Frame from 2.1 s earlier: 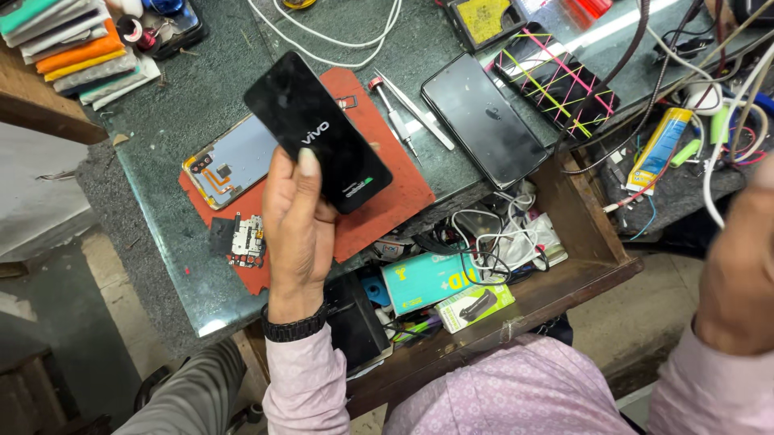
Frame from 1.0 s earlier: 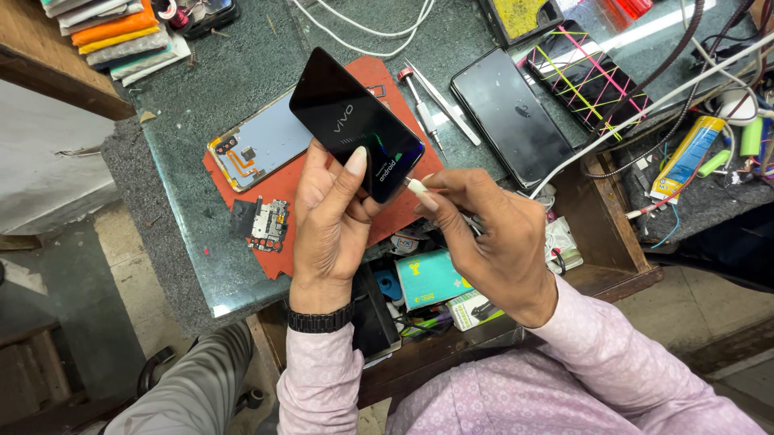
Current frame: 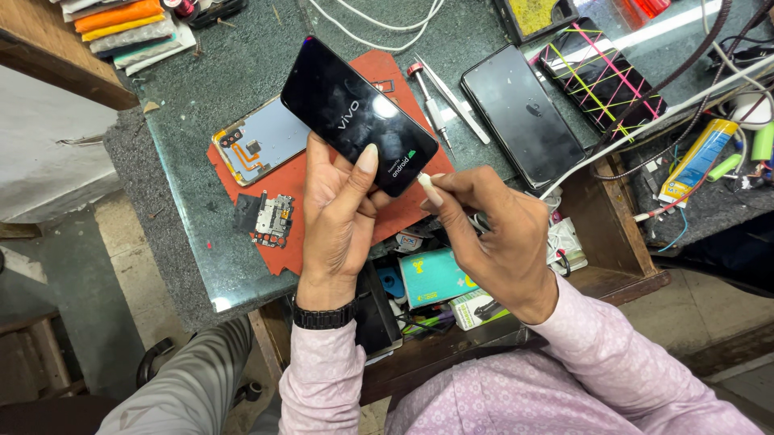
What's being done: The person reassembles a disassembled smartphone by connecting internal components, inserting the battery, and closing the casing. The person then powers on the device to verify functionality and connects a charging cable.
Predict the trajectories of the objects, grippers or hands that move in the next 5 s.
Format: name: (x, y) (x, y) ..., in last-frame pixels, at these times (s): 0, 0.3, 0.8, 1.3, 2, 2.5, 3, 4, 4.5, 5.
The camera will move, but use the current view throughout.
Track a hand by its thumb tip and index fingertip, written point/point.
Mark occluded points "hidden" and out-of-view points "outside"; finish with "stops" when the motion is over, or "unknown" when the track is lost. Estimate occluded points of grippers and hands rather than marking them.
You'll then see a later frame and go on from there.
black Vivo smartphone with open back: (359, 116) (350, 117) (335, 122) (325, 118) (322, 123) (325, 123) (323, 121) (321, 162) (320, 164) (324, 153)
white charging cable: (578, 167) (573, 169) (544, 191) (540, 190) (536, 195) (565, 166) stops
left hand: (371, 153)/(340, 98) (367, 155)/(334, 106) (353, 161)/(324, 117) (344, 161)/(317, 118) (314, 154)/(298, 102) (302, 152)/(299, 102) (305, 152)/(306, 104) (332, 170)/(328, 129) (311, 161)/(323, 126) (312, 172)/(320, 128)
right hand: (436, 190)/(442, 183) (428, 188)/(434, 184) (411, 189)/(418, 190) (397, 190)/(408, 180) (389, 154)/(376, 142) (393, 155)/(379, 138) (394, 154)/(376, 139) (364, 238)/(350, 183) (361, 238)/(344, 179) (373, 208)/(353, 164)

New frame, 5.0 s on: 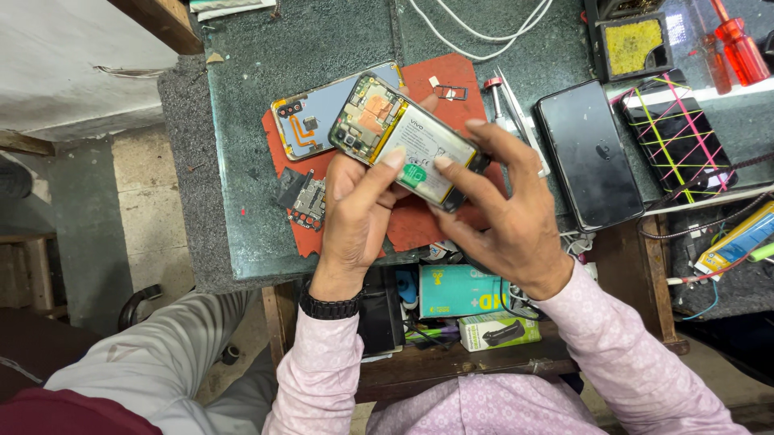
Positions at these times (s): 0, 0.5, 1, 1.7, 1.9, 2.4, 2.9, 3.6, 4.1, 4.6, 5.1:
black Vivo smartphone with open back: (409, 143) (414, 141) (415, 140) (416, 141) (416, 141) (416, 141) (415, 141) (413, 143) (409, 139) (444, 105) (445, 105)
left hand: (396, 158)/(409, 116) (388, 172)/(409, 128) (397, 172)/(414, 126) (404, 169)/(413, 118) (406, 168)/(414, 117) (409, 167)/(415, 118) (409, 168)/(412, 120) (413, 162)/(412, 111) (428, 178)/(434, 130) (438, 174)/(401, 88) (426, 162)/(397, 88)
right hand: (437, 207)/(441, 160) (455, 200)/(454, 158) (454, 201)/(454, 156) (453, 202)/(453, 157) (453, 202)/(453, 157) (452, 202)/(454, 158) (451, 202)/(452, 158) (446, 205)/(452, 159) (437, 205)/(456, 159) (493, 168)/(479, 144) (498, 169)/(472, 139)

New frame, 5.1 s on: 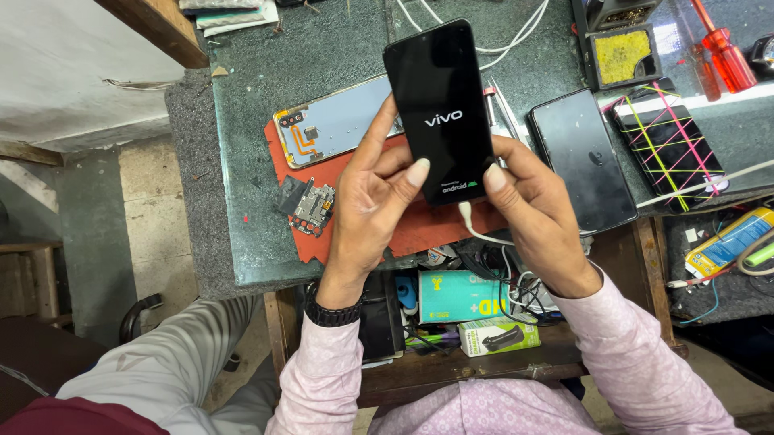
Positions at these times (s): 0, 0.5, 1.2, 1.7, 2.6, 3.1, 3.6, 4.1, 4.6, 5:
black Vivo smartphone with open back: (440, 112) (426, 113) (448, 124) (431, 123) stops
dark smartphone with glossy blank screen: (583, 160) (583, 160) (583, 160) (573, 147) (558, 119) stops
left hand: (423, 167)/(393, 96) (413, 153)/(410, 104) (434, 159)/(429, 111) (411, 154)/(412, 105) (406, 155)/(396, 106) stops
right hand: (492, 173)/(467, 145) (458, 229)/(485, 129) (533, 251)/(572, 195) (572, 223)/(623, 166) (470, 135)/(451, 115) (473, 137)/(456, 113) (474, 138)/(456, 114) (474, 138)/(455, 116) (460, 149)/(453, 115) (460, 148)/(455, 114)

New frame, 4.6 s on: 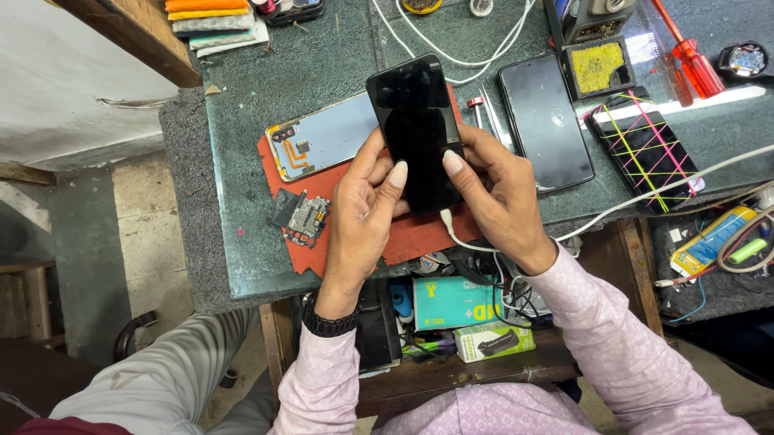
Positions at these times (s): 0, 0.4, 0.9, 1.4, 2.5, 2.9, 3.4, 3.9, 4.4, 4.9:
black Vivo smartphone with open back: (418, 134) (419, 134) (419, 137) (412, 150) (429, 138) (415, 147) (379, 149) (391, 135) (370, 173) (399, 202)
left hand: (403, 166)/(389, 117) (403, 167)/(390, 117) (404, 169)/(391, 119) (399, 184)/(386, 132) (418, 172)/(391, 118) (419, 191)/(396, 133) (389, 190)/(360, 135) (401, 178)/(365, 117) (316, 194)/(394, 138) (331, 187)/(406, 157)
right hand: (449, 159)/(442, 127) (450, 159)/(443, 126) (451, 163)/(447, 130) (455, 172)/(450, 139) (486, 164)/(476, 130) (461, 186)/(456, 151) (423, 208)/(420, 174) (430, 199)/(431, 161) (397, 266)/(393, 208) (424, 212)/(441, 186)

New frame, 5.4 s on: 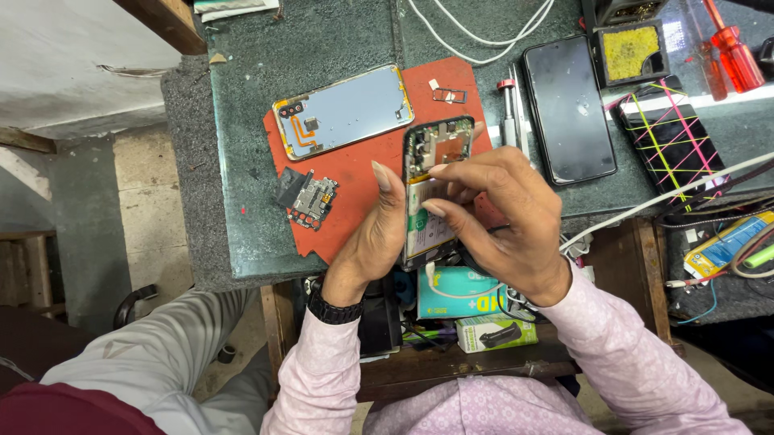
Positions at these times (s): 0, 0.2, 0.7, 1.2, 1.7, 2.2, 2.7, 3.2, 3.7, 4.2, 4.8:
black Vivo smartphone with open back: (435, 190) (439, 195) (446, 193) (431, 187) (431, 187) (435, 188) (407, 158) (415, 161) (427, 158) (428, 158) (433, 155)
left hand: (380, 179)/(438, 166) (387, 183)/(434, 196) (397, 190)/(413, 209) (375, 168)/(442, 154) (379, 168)/(443, 152) (379, 169)/(441, 163) (374, 167)/(380, 111) (381, 169)/(435, 140) (468, 185)/(421, 111) (465, 172)/(419, 130) (437, 169)/(408, 119)
right hand: (431, 203)/(443, 167) (429, 208)/(437, 173) (437, 208)/(446, 180) (451, 184)/(463, 155) (455, 184)/(449, 152) (453, 186)/(472, 152) (418, 226)/(427, 188) (428, 216)/(433, 184) (478, 197)/(482, 187) (484, 179)/(489, 180) (469, 201)/(482, 165)

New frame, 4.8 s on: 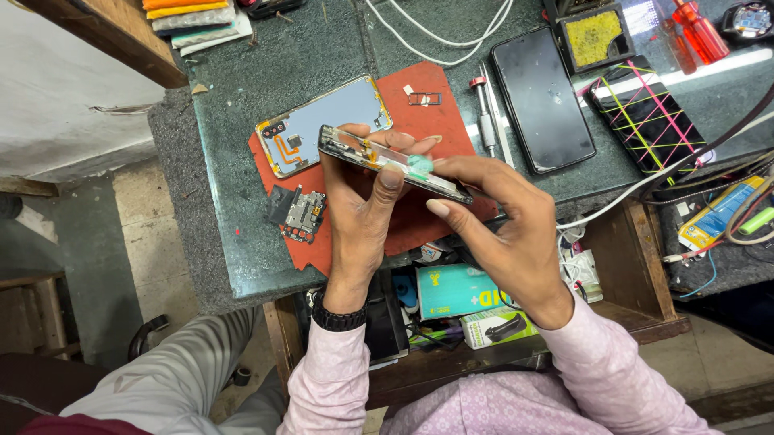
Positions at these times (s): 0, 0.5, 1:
left hand: (396, 177)/(369, 130) (382, 162)/(376, 114) (413, 169)/(372, 100)
right hand: (435, 204)/(442, 168) (441, 216)/(428, 201) (448, 206)/(456, 185)

